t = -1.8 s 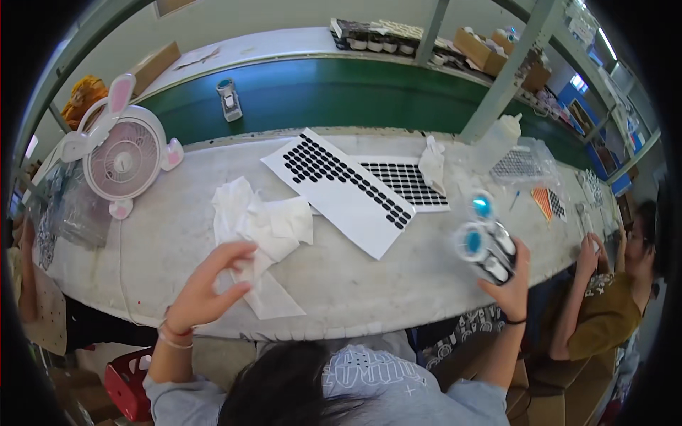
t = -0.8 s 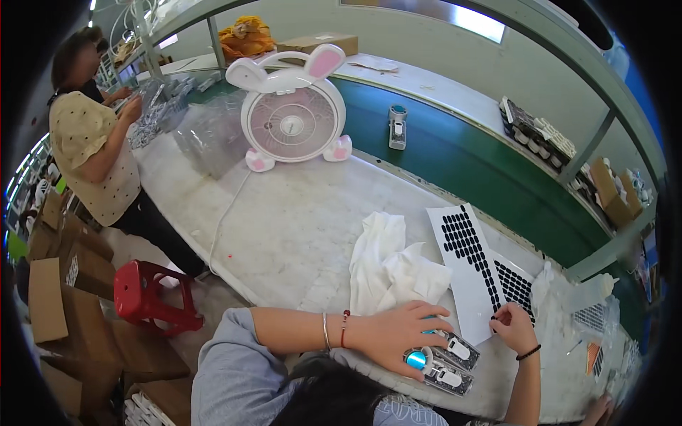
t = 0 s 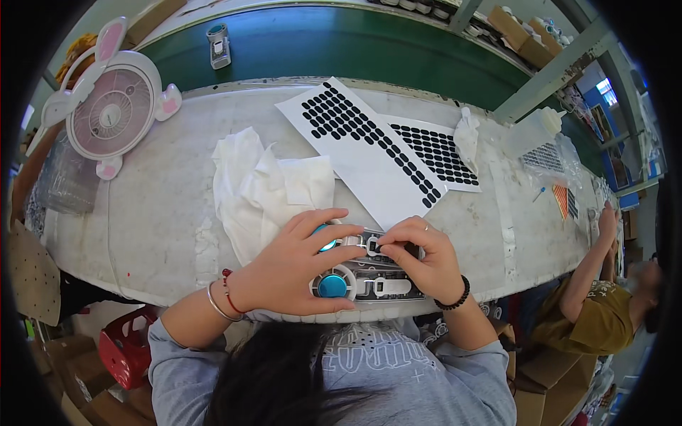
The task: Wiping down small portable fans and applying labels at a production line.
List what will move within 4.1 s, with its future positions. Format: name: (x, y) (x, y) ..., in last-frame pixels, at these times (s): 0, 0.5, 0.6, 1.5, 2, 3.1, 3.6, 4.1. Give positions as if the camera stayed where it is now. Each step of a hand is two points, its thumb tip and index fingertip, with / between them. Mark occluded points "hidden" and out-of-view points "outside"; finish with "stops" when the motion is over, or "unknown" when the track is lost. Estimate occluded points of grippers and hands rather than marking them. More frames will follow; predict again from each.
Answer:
right hand: (387, 251)/(383, 243) (379, 248)/(375, 239) (379, 249)/(375, 239) (387, 251)/(371, 238) (388, 254)/(375, 239) (425, 206)/(429, 196) (415, 205)/(418, 198) (426, 243)/(428, 237)

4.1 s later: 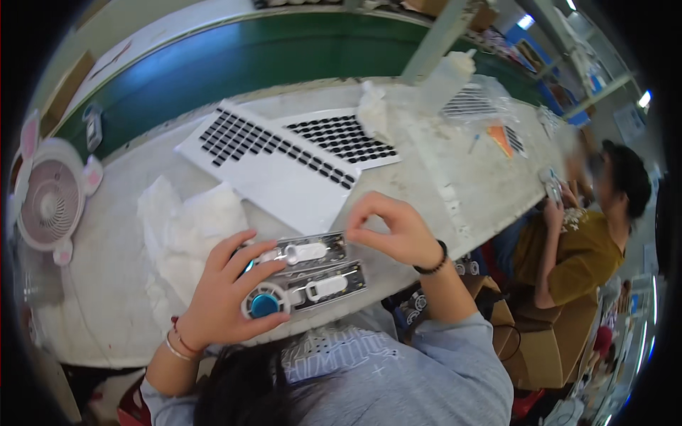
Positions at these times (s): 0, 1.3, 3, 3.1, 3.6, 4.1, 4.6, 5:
white handheld fan with blue center: (290, 255) (251, 260) (278, 267) (279, 266) (320, 232) (236, 273) (186, 235) (213, 203)
left hand: (280, 315)/(280, 265) (283, 316)/(281, 269) (237, 262)/(238, 226) (236, 261)/(236, 224) (231, 255)/(222, 208) (269, 289)/(237, 207) (192, 229)/(195, 189) (249, 255)/(237, 198)
right hand: (352, 235)/(351, 228) (322, 295)/(319, 286) (271, 276)/(271, 230) (270, 276)/(269, 232) (300, 243)/(301, 196) (306, 248)/(288, 224) (276, 249)/(247, 200) (280, 224)/(264, 174)

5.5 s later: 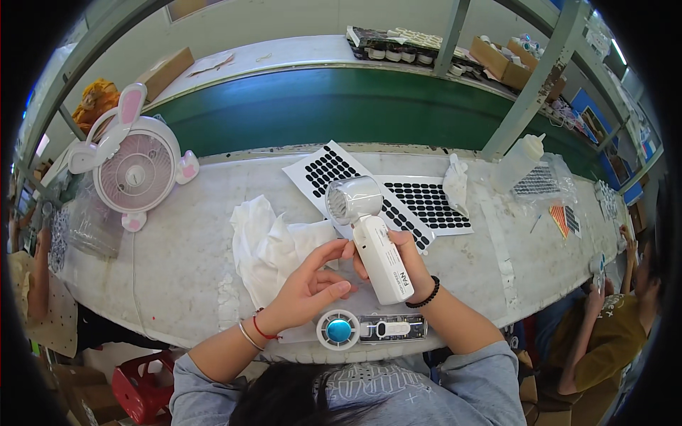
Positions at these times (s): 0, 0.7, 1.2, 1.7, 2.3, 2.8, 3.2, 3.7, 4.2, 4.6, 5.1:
white handheld fan with blue center: (371, 236) (364, 230) (276, 127) (265, 109) (230, 118) stops
white handheld fan with blue center: (369, 329) (369, 329) (360, 324) (399, 215) (373, 239) (361, 240) (365, 233) (370, 253) (371, 222) (344, 235) (338, 186)
left hand: (344, 283)/(345, 239) (341, 280)/(346, 242) (253, 144)/(269, 143) (273, 127)/(270, 124) (361, 294)/(344, 231) (354, 286)/(335, 223) (330, 273)/(341, 225) (348, 291)/(360, 243) (338, 295)/(354, 291) (337, 275)/(336, 240) (331, 205)/(351, 204)
right hand: (389, 226)/(354, 231) (361, 244)/(370, 216) (384, 340)/(365, 308) (391, 238)/(387, 216) (353, 272)/(378, 224) (362, 268)/(374, 220) (372, 242)/(371, 223) (383, 279)/(377, 226) (419, 212)/(397, 220) (401, 232)/(354, 242) (353, 273)/(369, 227)

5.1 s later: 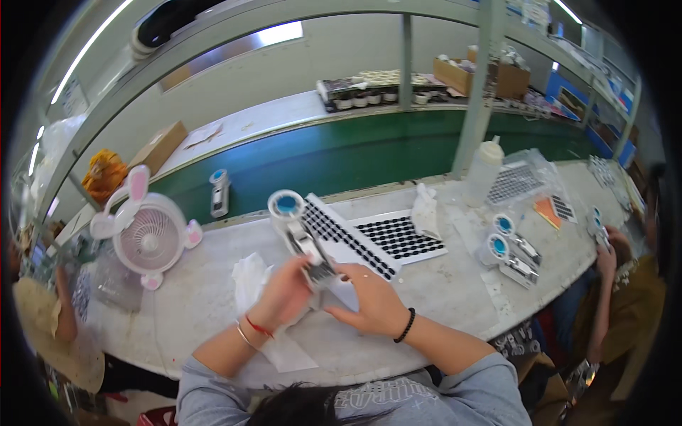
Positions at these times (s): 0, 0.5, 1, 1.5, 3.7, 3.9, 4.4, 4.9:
white handheld fan with blue center: (303, 239) (239, 183) (193, 210) stops
pair of white handheld fans: (509, 250) (509, 250) (505, 253) (344, 337) (336, 337) (336, 336) (337, 334) (346, 333)
left hand: (304, 255)/(324, 250) (243, 183)/(247, 184) (262, 245)/(255, 217) (328, 377)/(341, 339) (331, 359)/(338, 327) (331, 359)/(338, 327) (331, 358)/(338, 326) (343, 349)/(348, 320)
right hand: (331, 309)/(336, 268) (509, 276)/(538, 236) (500, 287)/(520, 245) (365, 336)/(356, 296) (362, 320)/(358, 312) (364, 321)/(358, 313) (380, 306)/(373, 298) (386, 283)/(383, 274)

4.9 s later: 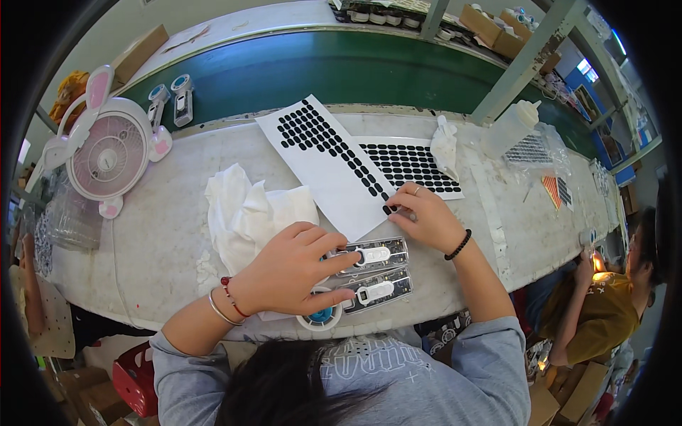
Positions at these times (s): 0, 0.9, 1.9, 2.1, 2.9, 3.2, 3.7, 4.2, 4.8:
pair of white handheld fans: (357, 277) (349, 278) (348, 282) (348, 283) (346, 277) (333, 275) (323, 275) (338, 280) (332, 278)
left hand: (347, 295)/(356, 259) (341, 279)/(358, 255) (338, 276)/(359, 255) (338, 277)/(358, 255) (330, 273)/(346, 253) (300, 243)/(313, 220) (261, 254)/(276, 235) (286, 220)/(306, 207) (327, 259)/(327, 237)
right hand: (393, 216)/(391, 206) (395, 243)/(396, 234) (372, 296)/(365, 290) (372, 297)/(364, 291) (359, 307)/(359, 294) (366, 299)/(360, 252) (364, 299)/(332, 276) (372, 292)/(345, 280) (366, 294)/(337, 279)

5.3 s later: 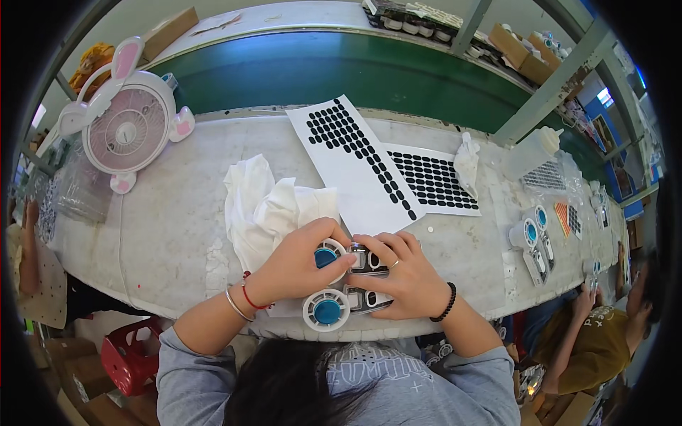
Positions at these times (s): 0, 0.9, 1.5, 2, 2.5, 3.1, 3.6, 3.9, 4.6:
pair of white handheld fans: (346, 281) (347, 287) (345, 288) (343, 282) (343, 283) (343, 280) (343, 280) (342, 281) (422, 229)
white wiping cloth: (272, 210) (285, 211) (286, 209) (286, 205) (285, 202) (279, 201) (294, 205) (288, 206) (301, 220)
left hand: (349, 253)/(346, 245) (332, 249)/(345, 236) (335, 247)/(339, 234) (341, 243)/(340, 236) (335, 245)/(338, 238) (331, 226)/(328, 222) (300, 184)/(302, 181) (346, 249)/(345, 241) (304, 202)/(303, 203)
right hand: (375, 306)/(354, 283) (377, 308)/(354, 282) (377, 308)/(354, 282) (376, 307)/(352, 281) (375, 308)/(352, 281) (375, 307)/(351, 281) (374, 305)/(350, 281) (374, 306)/(349, 281) (412, 309)/(401, 240)

